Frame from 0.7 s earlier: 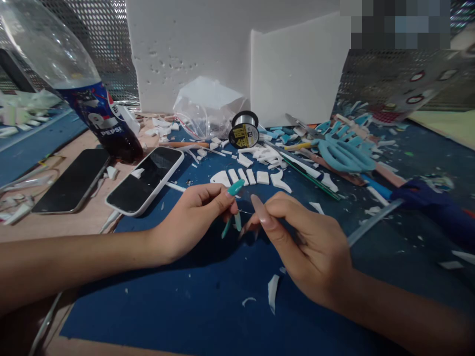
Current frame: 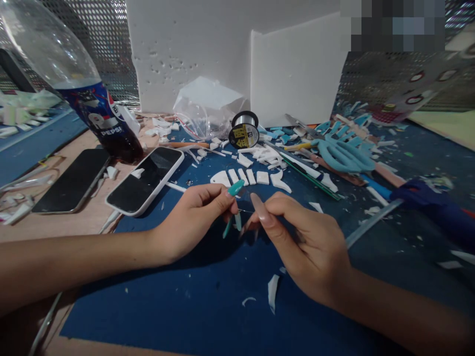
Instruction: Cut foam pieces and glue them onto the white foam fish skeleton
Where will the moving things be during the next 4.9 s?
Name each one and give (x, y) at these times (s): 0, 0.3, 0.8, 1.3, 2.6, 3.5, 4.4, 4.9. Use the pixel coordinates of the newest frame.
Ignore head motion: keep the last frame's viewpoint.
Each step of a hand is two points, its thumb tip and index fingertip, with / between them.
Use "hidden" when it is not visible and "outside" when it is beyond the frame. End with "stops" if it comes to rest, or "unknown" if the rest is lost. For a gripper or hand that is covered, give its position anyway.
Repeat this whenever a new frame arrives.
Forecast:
thin clear fishing line: (246, 211) (246, 211) (244, 206) (239, 204) (249, 203) (243, 199) (245, 194) (250, 198)
left hand: (237, 190)/(232, 215) (236, 191)/(233, 214) (236, 189)/(230, 215) (236, 191)/(234, 215) (238, 190)/(242, 214) (232, 191)/(225, 208) (229, 183)/(230, 197) (236, 187)/(234, 212)
right hand: (263, 210)/(252, 224) (260, 209)/(252, 224) (257, 208)/(253, 222) (244, 207)/(248, 231) (264, 201)/(258, 218) (251, 203)/(253, 227) (261, 192)/(257, 213) (267, 192)/(260, 215)

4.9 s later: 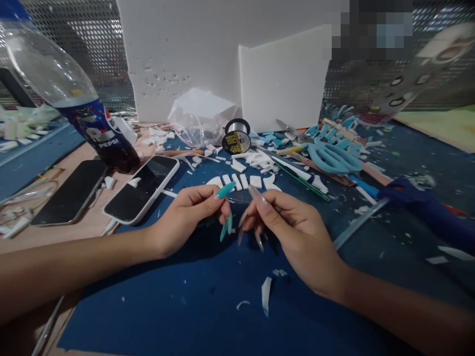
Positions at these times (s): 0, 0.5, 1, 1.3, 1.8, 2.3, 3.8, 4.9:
left hand: (227, 192)/(225, 216) (229, 195)/(228, 217) (230, 196)/(230, 216) (230, 196)/(231, 216) (229, 198)/(230, 217) (235, 202)/(233, 218) (241, 208)/(236, 223) (230, 208)/(217, 234)
right hand: (254, 197)/(249, 219) (252, 199)/(249, 220) (252, 201)/(247, 221) (252, 200)/(247, 221) (252, 200)/(248, 221) (252, 201)/(248, 220) (253, 198)/(257, 227) (245, 208)/(253, 237)

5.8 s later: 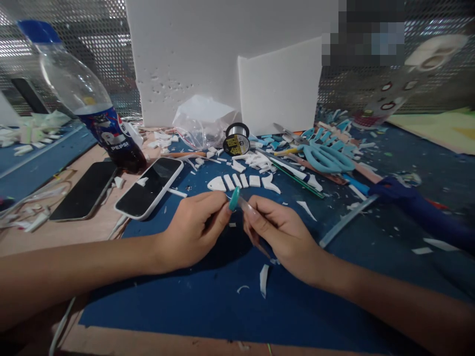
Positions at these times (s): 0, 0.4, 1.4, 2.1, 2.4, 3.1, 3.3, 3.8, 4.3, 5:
thin clear fishing line: (238, 207) (252, 195) (235, 200) (234, 205) (235, 205) (236, 207) (236, 209) (236, 208) (235, 209) (237, 203)
left hand: (228, 202)/(220, 223) (205, 248)/(199, 260) (227, 196)/(220, 218) (230, 198)/(228, 220) (230, 197)/(227, 218) (228, 199)/(226, 218) (229, 200)/(227, 218) (230, 200)/(227, 220) (232, 202)/(226, 221) (234, 200)/(224, 216)
right hand: (244, 207)/(255, 235) (257, 192)/(260, 219) (248, 205)/(246, 224) (246, 207)/(247, 228) (247, 207)/(248, 229) (246, 208)/(245, 225) (246, 209)/(243, 223) (246, 208)/(243, 224) (244, 208)/(245, 226) (243, 203)/(250, 226)

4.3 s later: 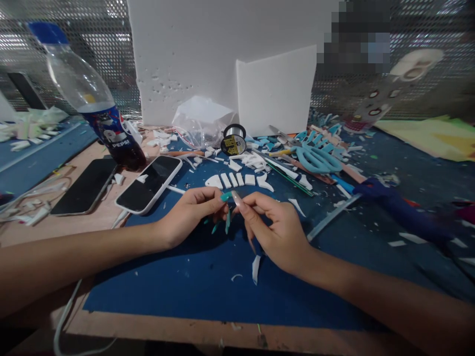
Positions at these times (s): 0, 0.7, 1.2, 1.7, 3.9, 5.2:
thin clear fishing line: (232, 204) (233, 199) (235, 201) (234, 198) (276, 180) (235, 188)
left hand: (229, 198)/(223, 215) (231, 196)/(221, 211) (236, 201)/(227, 210) (220, 196)/(215, 209) (241, 167)/(236, 178) (220, 200)/(212, 209)

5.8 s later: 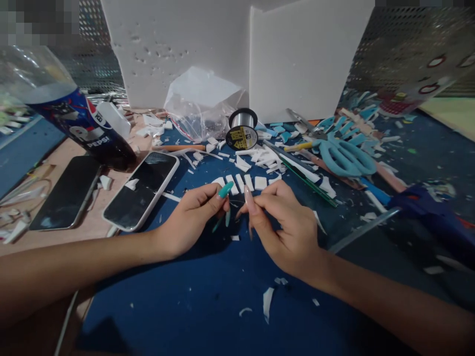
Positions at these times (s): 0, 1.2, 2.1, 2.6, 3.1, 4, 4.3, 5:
thin clear fishing line: (236, 202) (234, 203) (236, 205) (238, 201) (240, 212) (239, 206) (245, 203) (235, 205)
left hand: (228, 192)/(223, 212) (229, 193)/(226, 212) (229, 196)/(223, 216) (220, 195)/(205, 217) (230, 210)/(221, 224) (208, 224)/(211, 234) (227, 201)/(218, 221) (232, 196)/(225, 219)
right hand: (250, 205)/(248, 224) (247, 206)/(247, 223) (244, 207)/(247, 227) (248, 204)/(245, 220) (244, 209)/(252, 233) (258, 205)/(258, 230) (260, 204)/(257, 229) (247, 218)/(250, 243)

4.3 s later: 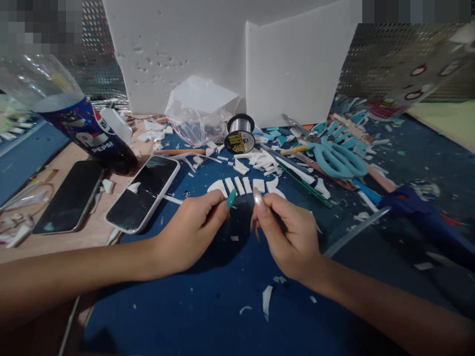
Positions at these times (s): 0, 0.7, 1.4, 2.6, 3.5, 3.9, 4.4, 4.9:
thin clear fishing line: (243, 204) (234, 206) (234, 206) (238, 213) (236, 204) (238, 203) (237, 204) (235, 200)
left hand: (227, 202)/(218, 221) (231, 197)/(225, 219) (231, 199)/(222, 223) (238, 214)/(232, 229) (230, 194)/(225, 213) (232, 193)/(229, 210) (229, 193)/(225, 214) (211, 182)/(211, 203)
right hand: (258, 205)/(256, 228) (245, 218)/(249, 242) (246, 215)/(250, 242) (243, 210)/(249, 234) (246, 207)/(252, 233) (248, 204)/(251, 231) (249, 199)/(254, 226) (262, 194)/(256, 219)

